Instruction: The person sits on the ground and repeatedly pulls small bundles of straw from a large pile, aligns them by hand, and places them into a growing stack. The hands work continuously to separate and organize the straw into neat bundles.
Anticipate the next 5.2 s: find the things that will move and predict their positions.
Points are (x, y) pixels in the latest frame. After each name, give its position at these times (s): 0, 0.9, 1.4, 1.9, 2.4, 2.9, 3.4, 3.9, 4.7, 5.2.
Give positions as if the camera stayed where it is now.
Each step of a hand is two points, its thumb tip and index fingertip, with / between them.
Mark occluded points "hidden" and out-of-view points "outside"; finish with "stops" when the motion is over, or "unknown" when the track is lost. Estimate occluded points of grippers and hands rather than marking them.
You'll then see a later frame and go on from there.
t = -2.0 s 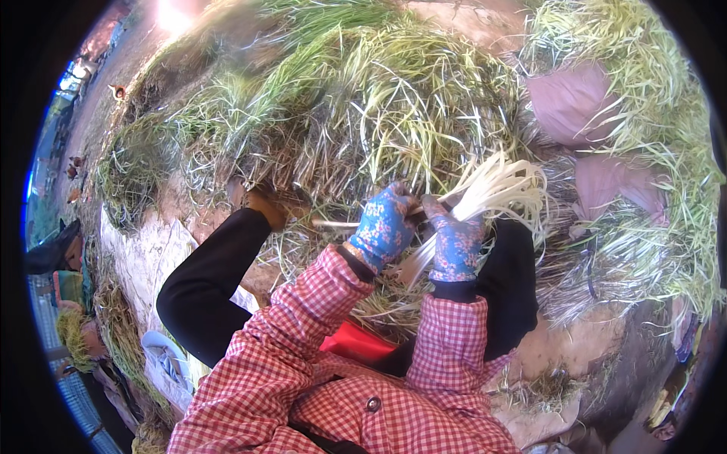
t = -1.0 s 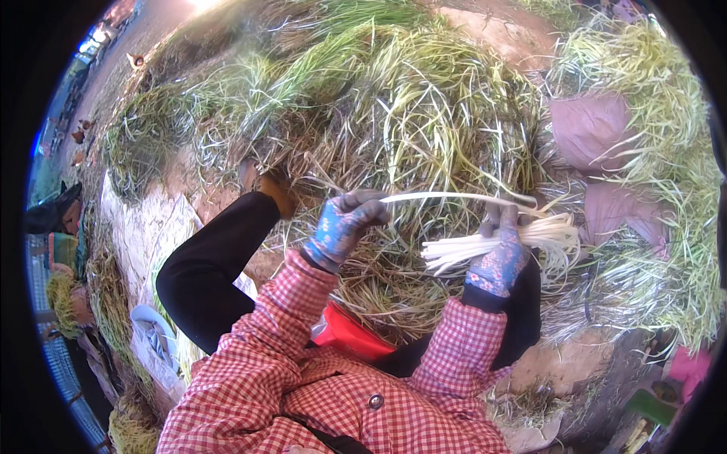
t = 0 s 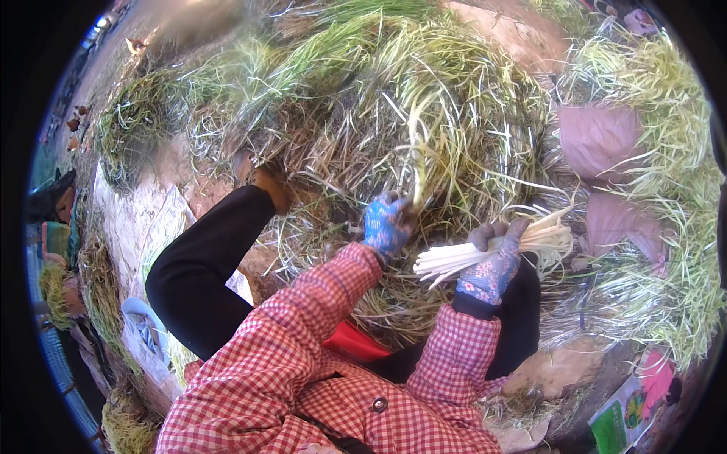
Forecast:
bundle of pale peeled stalks: (500, 245) (509, 257) (502, 250) (507, 254) (490, 226) (490, 228) (495, 227) (497, 231) (493, 229) (525, 258)
single pale leafy stalk: hidden hidden (393, 157) (403, 156) (456, 206) (443, 233) (446, 233) (453, 217) (450, 218) (483, 232)
left hand: (409, 211)/(409, 197) (400, 310)/(408, 273) (374, 183)/(373, 175) (404, 191)/(402, 166) (433, 226)/(435, 216) (436, 196)/(435, 193) (299, 115)/(287, 111) (432, 202)/(431, 198) (418, 198)/(425, 208) (330, 215)/(320, 212)
right hand: (526, 220)/(507, 223) (545, 234)/(520, 238) (530, 223)/(517, 225) (528, 228)/(522, 229) (455, 214)/(472, 210) (450, 222)/(468, 218) (452, 230)/(467, 222) (462, 216)/(477, 216) (459, 215)/(478, 214) (513, 224)/(527, 227)

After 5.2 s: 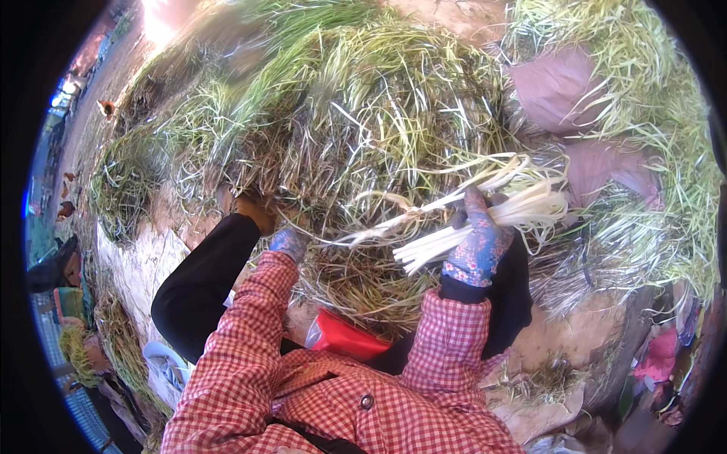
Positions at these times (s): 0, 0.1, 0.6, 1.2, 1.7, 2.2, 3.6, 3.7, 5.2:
bundle of pale peeled stalks: (488, 220) (476, 216) (487, 228) (489, 227) (458, 211) (442, 208) (438, 201) (439, 199) (441, 192)
single pale leafy stalk: (437, 204) (425, 203) (434, 198) (437, 207) (461, 186) hidden hidden hidden hidden
single pale leafy stalk: hidden hidden hidden hidden hidden hidden (403, 186) (404, 187) (417, 185)
left hand: (309, 226)/(301, 225) (316, 201)/(311, 199) (290, 219)/(291, 220) (368, 231)/(374, 224) (394, 216)/(396, 212) (346, 238)/(344, 227) (393, 209)/(390, 200) (393, 210)/(389, 201) (401, 195)/(403, 181)
right hand: (465, 189)/(484, 188) (450, 188)/(471, 188) (489, 192)/(502, 198) (504, 190)/(508, 197) (452, 183)/(454, 179) (430, 181)/(430, 182) (403, 195)/(420, 189) (404, 197)/(421, 190) (412, 190)/(422, 181)

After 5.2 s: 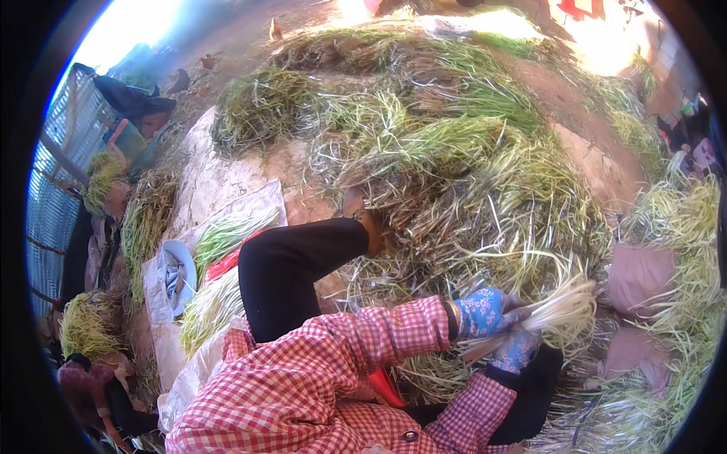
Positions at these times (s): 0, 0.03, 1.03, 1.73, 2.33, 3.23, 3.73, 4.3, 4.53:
bundle of pale peeled stalks: (534, 318) (536, 322) (545, 341) (549, 354) (549, 356) (534, 328) (530, 325) stops
single pale leafy stalk: hidden hidden hidden (473, 317) (486, 255) (509, 276) (522, 299) (526, 301) (524, 295)
left hand: (516, 306)/(517, 295) (517, 314)/(520, 299) (483, 290)/(487, 286) (462, 308)/(457, 303) (454, 251)/(450, 257) (485, 295)/(486, 287) (489, 302)/(490, 303) (477, 306)/(489, 288) (503, 302)/(506, 291)
right hand: (518, 305)/(526, 302) (517, 307)/(524, 304) (548, 317)/(556, 315) (559, 350)/(572, 343) (556, 346)/(569, 343) (521, 309)/(531, 313) (511, 308)/(522, 309) (519, 307)/(530, 307) (509, 305)/(516, 305)

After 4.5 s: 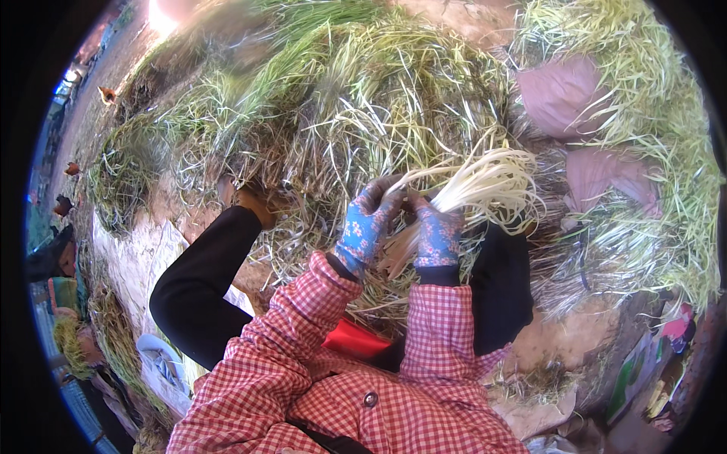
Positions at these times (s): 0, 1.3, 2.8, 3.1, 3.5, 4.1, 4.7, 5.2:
bundle of pale peeled stalks: (448, 203) (451, 205) (457, 203) (483, 237) (504, 256) (503, 258) (485, 249) (488, 249)
left hand: (400, 195)/(400, 181) (395, 236)/(385, 232) (406, 221)/(408, 205) (397, 225)/(402, 208) (387, 179)/(367, 161) (302, 177)/(305, 171) (336, 162)/(338, 168) outside/(401, 3)
right hand: (413, 194)/(423, 188) (411, 199)/(430, 192) (446, 196)/(458, 176) (528, 227)/(529, 201) (568, 249)/(564, 250) (559, 241)/(556, 225) (536, 226)/(533, 214) (544, 227)/(536, 216)

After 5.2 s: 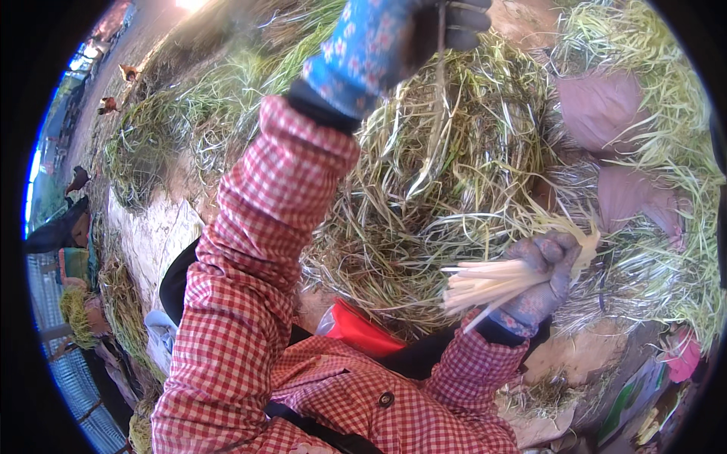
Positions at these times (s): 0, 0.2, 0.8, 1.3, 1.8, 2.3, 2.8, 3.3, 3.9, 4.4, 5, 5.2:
bundle of pale peeled stalks: (523, 274) (532, 286) (511, 266) (507, 258) (510, 263) (510, 258) (501, 249) (476, 214) (506, 232) (494, 218) (484, 217) (480, 215)
thin withered stalk: (440, 102) (373, 129) hidden hidden hidden hidden hidden hidden hidden hidden hidden hidden
single pale leafy stalk: hidden hidden hidden hidden (375, 154) (341, 163) (377, 168) (441, 191) (459, 203) (480, 192) (442, 196) (433, 175)
left hand: outside outside (343, 130)/(344, 133) (340, 131)/(339, 130) (378, 174)/(371, 171) (329, 193)/(330, 169) (365, 195)/(367, 179) (417, 213)/(416, 199) (350, 205)/(343, 205) (421, 205)/(425, 188) (394, 151)/(419, 163) (349, 128)/(394, 138)
right hand: (582, 259)/(575, 245) (588, 272)/(585, 255) (564, 242)/(560, 230) (555, 233)/(553, 223) (545, 240)/(548, 235) (543, 232)/(547, 227) (517, 215)/(523, 213) (443, 200)/(456, 195) (481, 199)/(490, 200) (465, 194)/(475, 191) (455, 194)/(464, 193) (459, 193)/(468, 197)

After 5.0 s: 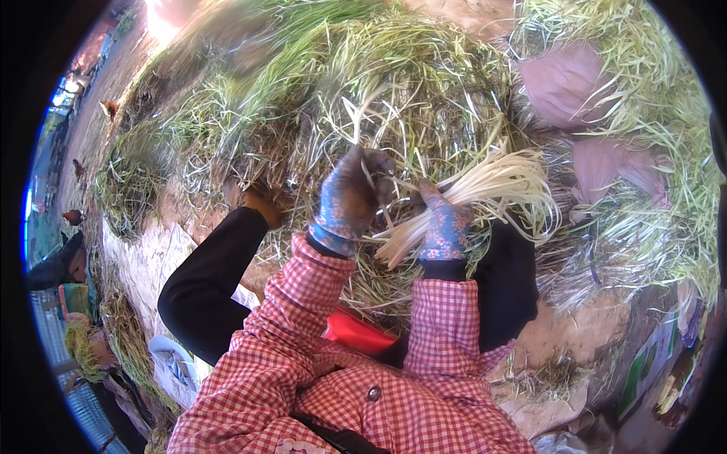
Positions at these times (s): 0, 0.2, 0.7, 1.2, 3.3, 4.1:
bundle of pale peeled stalks: (454, 202) (448, 199) (456, 199) (490, 218) (473, 221) (508, 256)
single pale leafy stalk: (409, 186) (398, 167) (425, 188) (410, 190) hidden hidden
left hand: (357, 149)/(382, 158) (315, 135)/(358, 138) (386, 210)/(397, 187) (284, 193)/(289, 193) unknown
right hand: (423, 183)/(433, 182) (425, 181)/(435, 184) (425, 183)/(446, 183) (485, 183)/(504, 192) (511, 178)/(501, 175) (548, 220)/(533, 227)

